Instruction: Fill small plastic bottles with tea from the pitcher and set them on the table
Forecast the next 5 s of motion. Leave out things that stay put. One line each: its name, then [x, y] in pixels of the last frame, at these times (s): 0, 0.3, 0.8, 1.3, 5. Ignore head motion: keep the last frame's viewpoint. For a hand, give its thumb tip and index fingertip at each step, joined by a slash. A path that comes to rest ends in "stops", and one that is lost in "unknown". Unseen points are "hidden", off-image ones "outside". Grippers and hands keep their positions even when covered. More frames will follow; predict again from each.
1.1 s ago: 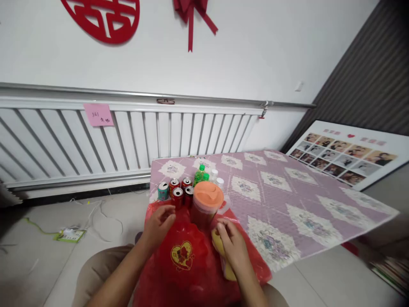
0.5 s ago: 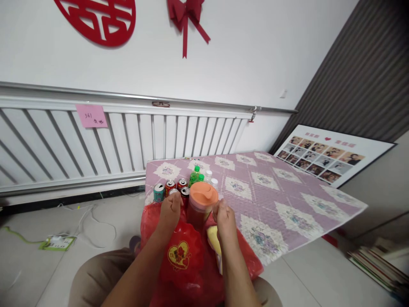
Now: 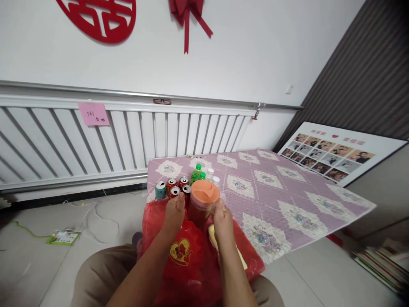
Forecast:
small clear plastic bottle: [216, 184] [216, 184] [216, 184] [221, 181] [181, 241]
white bottle cap: [216, 179] [216, 179] [216, 179] [225, 174] [183, 229]
left hand: [182, 192]/[178, 208] [187, 199]/[188, 202] [181, 241]/[179, 224] [181, 238]/[180, 224] unknown
right hand: [219, 198]/[218, 215] [222, 200]/[218, 213] [224, 182]/[227, 180] [222, 172]/[223, 171] [186, 237]/[180, 217]

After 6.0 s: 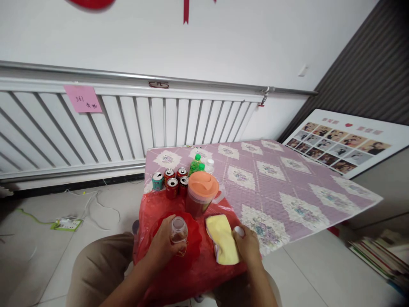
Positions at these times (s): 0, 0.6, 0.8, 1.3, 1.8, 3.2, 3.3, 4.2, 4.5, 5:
clear pitcher with orange lid: [201, 194] [201, 194] [201, 194] [201, 194] [213, 186] [210, 225] [208, 225] [202, 224] stops
small clear plastic bottle: [177, 232] [175, 229] [176, 229] [176, 228] [176, 228] [174, 224] stops
right hand: [236, 230]/[236, 226] [229, 195]/[231, 189] [223, 186]/[219, 189] [217, 188]/[217, 194] [231, 183]/[232, 188] [232, 214]/[237, 221] [231, 213]/[236, 222] [220, 212]/[229, 220] [217, 211]/[229, 221] [217, 209]/[229, 220]

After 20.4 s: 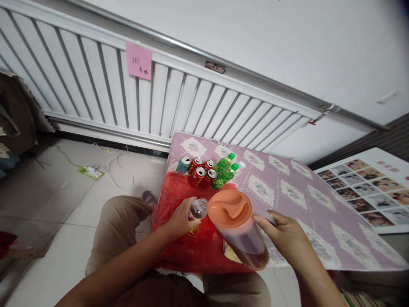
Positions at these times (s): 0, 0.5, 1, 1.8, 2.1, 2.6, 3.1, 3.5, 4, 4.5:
clear pitcher with orange lid: [237, 226] [238, 226] [237, 225] [237, 225] [237, 225] [237, 225] [237, 224] [237, 225] [235, 224] [254, 218]
right hand: [252, 215]/[270, 231] [252, 214]/[267, 229] [252, 214]/[269, 230] [251, 214]/[265, 229] [251, 214]/[267, 229] [250, 213]/[266, 229] [251, 214]/[266, 229] [249, 212]/[266, 229] [253, 216]/[263, 231] [290, 216]/[289, 233]

